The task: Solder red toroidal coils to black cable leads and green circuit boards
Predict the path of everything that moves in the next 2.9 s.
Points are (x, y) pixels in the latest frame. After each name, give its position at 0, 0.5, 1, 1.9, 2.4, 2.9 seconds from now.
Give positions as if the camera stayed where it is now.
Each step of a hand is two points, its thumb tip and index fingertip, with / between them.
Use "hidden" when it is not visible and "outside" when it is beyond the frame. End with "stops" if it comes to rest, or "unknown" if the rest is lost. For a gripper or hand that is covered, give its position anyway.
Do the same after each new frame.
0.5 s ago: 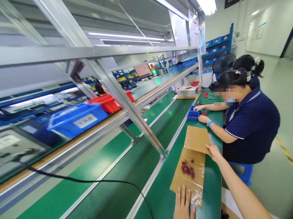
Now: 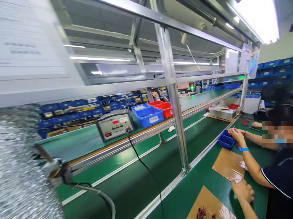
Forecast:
right hand: (232, 179)/(236, 180) outside outside outside outside outside

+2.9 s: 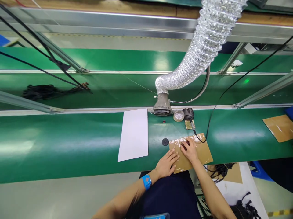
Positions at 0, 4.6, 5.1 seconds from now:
pile of red toroidal coils: (185, 145) (165, 124) (165, 124)

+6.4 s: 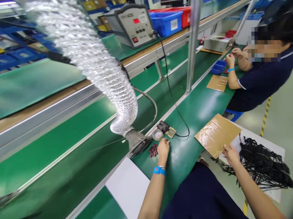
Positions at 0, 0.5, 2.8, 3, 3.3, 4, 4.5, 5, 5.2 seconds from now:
large taped cardboard sheet: (218, 135) (217, 133) (201, 102) (201, 102) (201, 102) hidden hidden hidden hidden
bundle of black cable leads: hidden hidden (216, 136) (211, 148) (200, 174) outside outside outside outside
left hand: (170, 141)/(168, 140) (186, 160)/(187, 160) unknown
right hand: (224, 143)/(223, 143) (223, 137)/(222, 136) (216, 137)/(219, 134) unknown

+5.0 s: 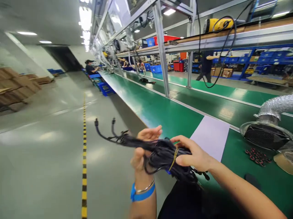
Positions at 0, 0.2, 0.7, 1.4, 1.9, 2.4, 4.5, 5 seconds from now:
bundle of black cable leads: (166, 156) (169, 158) (171, 164) (175, 173) (149, 143) (144, 140) hidden (149, 113)
yellow rubber band: (174, 159) (177, 162) (175, 171) (178, 183) (145, 143) (152, 137) hidden (270, 127)
left hand: (138, 151)/(147, 137) (151, 139)/(162, 142) (158, 137)/(167, 146) (168, 141)/(175, 152) (130, 133)/(137, 139) (112, 139)/(124, 139) unknown
right hand: (173, 166)/(168, 146) (179, 161)/(173, 148) (189, 160)/(180, 166) (191, 175)/(192, 186) unknown

